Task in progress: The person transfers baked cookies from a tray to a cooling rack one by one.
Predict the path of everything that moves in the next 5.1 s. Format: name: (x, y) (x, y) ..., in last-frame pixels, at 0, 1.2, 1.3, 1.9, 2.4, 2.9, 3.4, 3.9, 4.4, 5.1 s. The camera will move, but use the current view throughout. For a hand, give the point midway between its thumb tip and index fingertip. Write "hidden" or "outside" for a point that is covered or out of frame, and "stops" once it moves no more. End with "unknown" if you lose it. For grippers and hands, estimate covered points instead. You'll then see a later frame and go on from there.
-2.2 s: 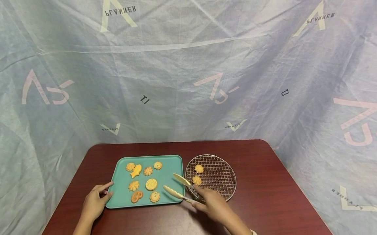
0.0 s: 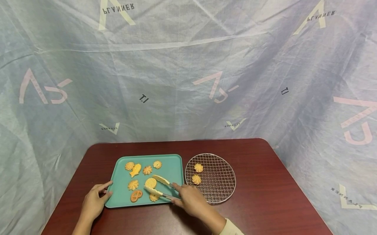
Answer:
metal tongs with cream tips: (167, 191) (170, 189) (172, 189) (181, 187) (191, 183) (197, 182) (206, 181) (215, 180) (222, 179) (223, 179)
flat round yellow cookie: (151, 183) (154, 182) (155, 182) (163, 177) (174, 172) (181, 171) (191, 169) (201, 168) (208, 167) (210, 168)
right hand: (172, 193) (175, 192) (176, 192) (185, 189) (195, 185) (203, 185) (212, 184) (221, 184) (227, 182) (228, 183)

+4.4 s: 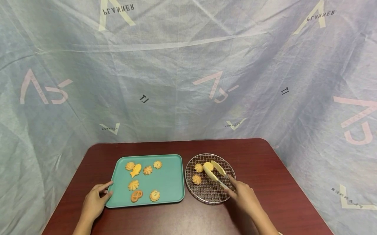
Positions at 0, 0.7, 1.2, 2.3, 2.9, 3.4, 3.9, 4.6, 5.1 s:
metal tongs with cream tips: (222, 179) (223, 179) (223, 179) (210, 181) (201, 185) (190, 190) (182, 195) (175, 196) (172, 196)
right hand: (227, 182) (229, 183) (228, 183) (216, 185) (207, 188) (197, 193) (188, 197) (180, 197) (177, 197)

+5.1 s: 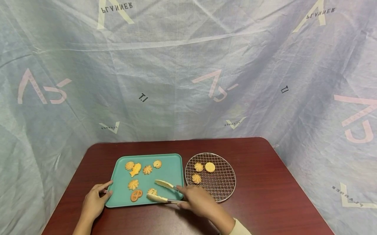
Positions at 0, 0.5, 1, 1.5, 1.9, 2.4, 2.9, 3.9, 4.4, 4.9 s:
metal tongs with cream tips: (171, 195) (171, 196) (171, 197) (170, 194) (170, 195) (170, 196) (171, 193) (186, 186) (199, 183) (213, 182)
round swirl cookie: (153, 193) (152, 192) (152, 195) (153, 192) (153, 192) (153, 191) (154, 189) (168, 177) (181, 173) (196, 171)
right hand: (177, 196) (176, 198) (175, 198) (175, 196) (175, 197) (175, 199) (177, 196) (191, 189) (204, 186) (218, 186)

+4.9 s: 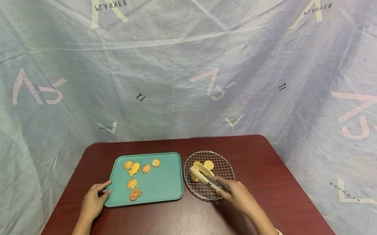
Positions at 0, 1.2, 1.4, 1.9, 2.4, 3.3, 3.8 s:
metal tongs with cream tips: (212, 180) (223, 186) (223, 186) (223, 186) (218, 186) (199, 182) (189, 178)
round swirl cookie: (194, 170) (207, 177) stops
right hand: (217, 184) (228, 191) (228, 191) (229, 191) (224, 190) (203, 184) (195, 180)

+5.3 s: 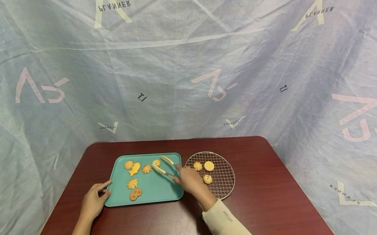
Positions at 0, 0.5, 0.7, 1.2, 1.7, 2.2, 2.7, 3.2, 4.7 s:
metal tongs with cream tips: (170, 170) (169, 170) (169, 170) (172, 170) (177, 170) (183, 170) (191, 169) (201, 169) (215, 169)
small ring swirl cookie: (156, 163) (156, 163) (157, 162) (158, 162) (163, 161) (169, 160) (178, 158) (189, 157) (204, 157)
right hand: (174, 172) (173, 173) (173, 173) (175, 173) (181, 173) (187, 174) (196, 174) (206, 172) (219, 172)

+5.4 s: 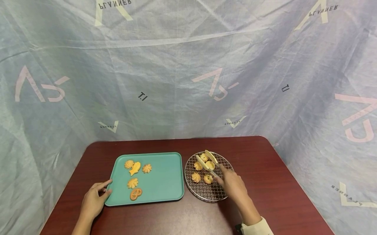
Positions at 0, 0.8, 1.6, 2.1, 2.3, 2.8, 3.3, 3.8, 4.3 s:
metal tongs with cream tips: (214, 168) (199, 170) (182, 175) (171, 176) (168, 176) (162, 175) (160, 174) (160, 174) (163, 174)
right hand: (218, 170) (203, 173) (186, 178) (176, 178) (173, 178) (166, 177) (164, 175) (164, 176) (167, 177)

